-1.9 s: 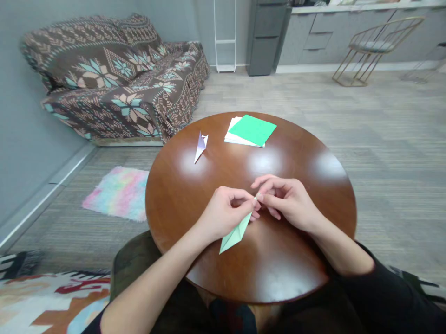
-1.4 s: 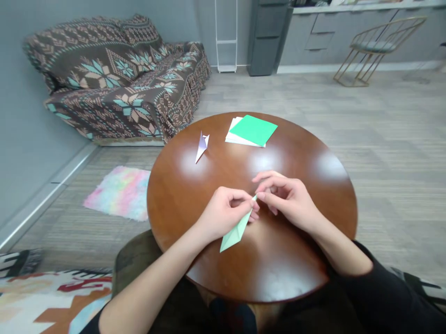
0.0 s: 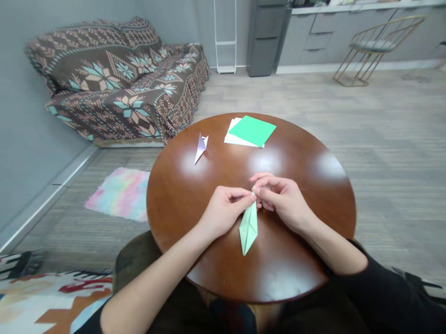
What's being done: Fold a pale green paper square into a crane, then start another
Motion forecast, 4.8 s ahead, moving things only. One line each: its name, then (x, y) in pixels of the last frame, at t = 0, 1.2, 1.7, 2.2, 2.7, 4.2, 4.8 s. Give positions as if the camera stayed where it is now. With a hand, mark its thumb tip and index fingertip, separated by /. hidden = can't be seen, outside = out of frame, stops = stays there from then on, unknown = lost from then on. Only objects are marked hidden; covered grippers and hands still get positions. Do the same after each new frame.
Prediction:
pale green folded paper crane: (249, 225) (250, 206) (250, 208) (257, 212) (252, 206) (253, 198) (253, 201)
left hand: (260, 198)/(264, 206) (246, 182)/(239, 171) (232, 173)/(234, 177) (251, 190)/(243, 196) (243, 182)/(238, 188) (257, 199)/(254, 196) (258, 200)/(249, 196)
right hand: (254, 190)/(256, 194) (246, 192)/(249, 198) (245, 194)/(247, 200) (247, 194)/(250, 198) (250, 198)/(250, 201) (256, 189)/(257, 190) (260, 195)/(256, 197)

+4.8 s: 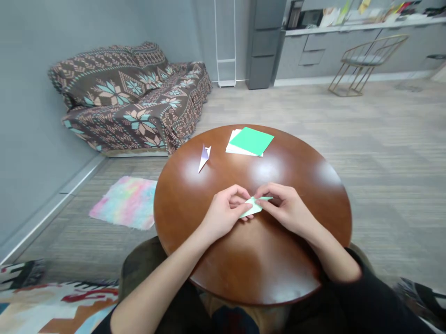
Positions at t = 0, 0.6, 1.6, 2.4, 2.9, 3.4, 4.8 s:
pale green folded paper crane: (253, 206) (254, 205) (248, 208) (249, 207) (250, 208) (249, 200) (247, 190)
left hand: (258, 205)/(250, 202) (255, 204)/(253, 203) (256, 199)/(249, 199) (253, 198)/(253, 202) (255, 200)/(255, 204) (252, 197)/(251, 197) (253, 196)/(250, 198)
right hand: (260, 200)/(256, 202) (259, 203)/(258, 204) (258, 199)/(260, 200) (260, 196)/(260, 195) (264, 193)/(264, 197) (268, 182)/(264, 188) (256, 200)/(257, 200)

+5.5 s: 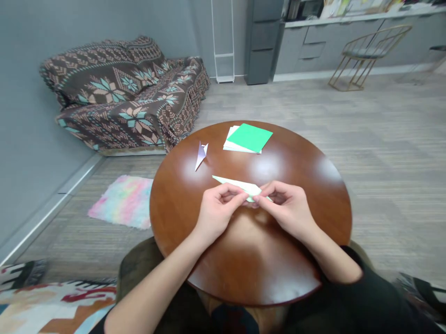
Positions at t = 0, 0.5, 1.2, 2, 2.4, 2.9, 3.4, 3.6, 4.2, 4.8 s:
pale green folded paper crane: (246, 188) (244, 190) (240, 186) (241, 186) (242, 186) (240, 186) (233, 181) (236, 182) (238, 182) (244, 183)
left hand: (250, 195)/(247, 198) (249, 196)/(245, 200) (240, 191)/(243, 185) (244, 191)/(243, 190) (244, 192)/(242, 194) (244, 191)/(239, 195) (238, 186)/(227, 190) (239, 188)/(225, 191) (243, 190)/(243, 180) (247, 189)/(246, 181)
right hand: (255, 199)/(258, 203) (252, 199)/(260, 206) (253, 192)/(255, 192) (254, 194)/(256, 193) (254, 194)/(257, 194) (252, 193)/(262, 193) (258, 186)/(260, 182) (249, 192)/(249, 192) (253, 186)/(254, 190) (255, 185)/(259, 196)

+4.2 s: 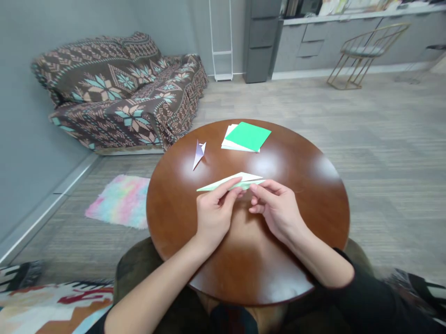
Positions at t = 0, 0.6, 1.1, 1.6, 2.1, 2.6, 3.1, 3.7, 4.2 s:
pale green folded paper crane: (236, 181) (242, 183) (233, 181) (238, 184) (238, 184) (232, 183) (234, 185) (244, 185) (241, 189)
left hand: (241, 189)/(241, 180) (245, 188)/(244, 181) (237, 185)/(235, 179) (243, 191)/(241, 188) (242, 189)/(239, 186) (238, 187)/(235, 185) (233, 186)/(204, 158) (246, 194)/(241, 199) (241, 195)/(234, 201)
right hand: (250, 185)/(252, 189) (253, 184)/(257, 195) (269, 174)/(266, 181) (255, 184)/(257, 188) (254, 186)/(256, 189) (269, 178)/(262, 187) (242, 204)/(248, 214) (244, 201)/(247, 206) (240, 204)/(240, 206)

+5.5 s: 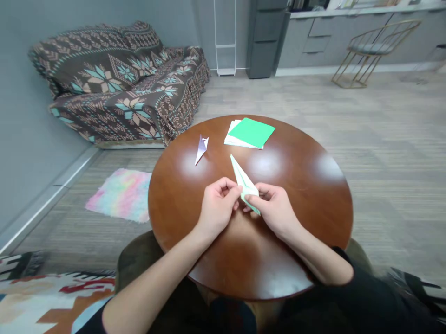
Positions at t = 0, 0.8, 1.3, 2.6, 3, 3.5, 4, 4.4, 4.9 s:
pale green folded paper crane: (245, 186) (250, 196) (257, 180) (244, 146) (244, 144) (250, 142) (251, 148) (251, 151) (251, 151)
left hand: (243, 187)/(238, 195) (251, 187)/(245, 196) (251, 186)/(246, 187) (240, 134)/(247, 144) (240, 142)/(244, 140) (249, 147)/(244, 144) (250, 145)/(245, 146) (251, 149)/(247, 150) (251, 148)/(247, 150)
right hand: (244, 199)/(247, 203) (248, 190)/(260, 176) (264, 177)/(269, 173) (247, 154)/(246, 154) (249, 149)/(250, 148) (249, 143)/(259, 144) (256, 141)/(261, 143) (255, 146)/(256, 147) (255, 149)/(257, 149)

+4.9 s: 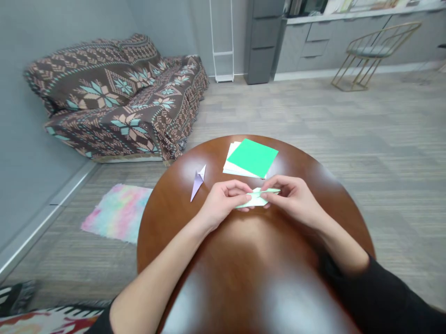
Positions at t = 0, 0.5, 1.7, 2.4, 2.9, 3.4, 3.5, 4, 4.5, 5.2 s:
pale green folded paper crane: (256, 199) (252, 205) (257, 215) (253, 206) (254, 209) (252, 215) (254, 214) (251, 216) (252, 218) (248, 207)
left hand: (256, 198)/(252, 194) (257, 198)/(256, 201) (264, 207)/(261, 206) (257, 196)/(257, 200) (261, 198)/(259, 204) (262, 201)/(257, 208) (262, 198)/(259, 205) (261, 198)/(260, 208) (265, 201)/(260, 206) (260, 195)/(252, 195)

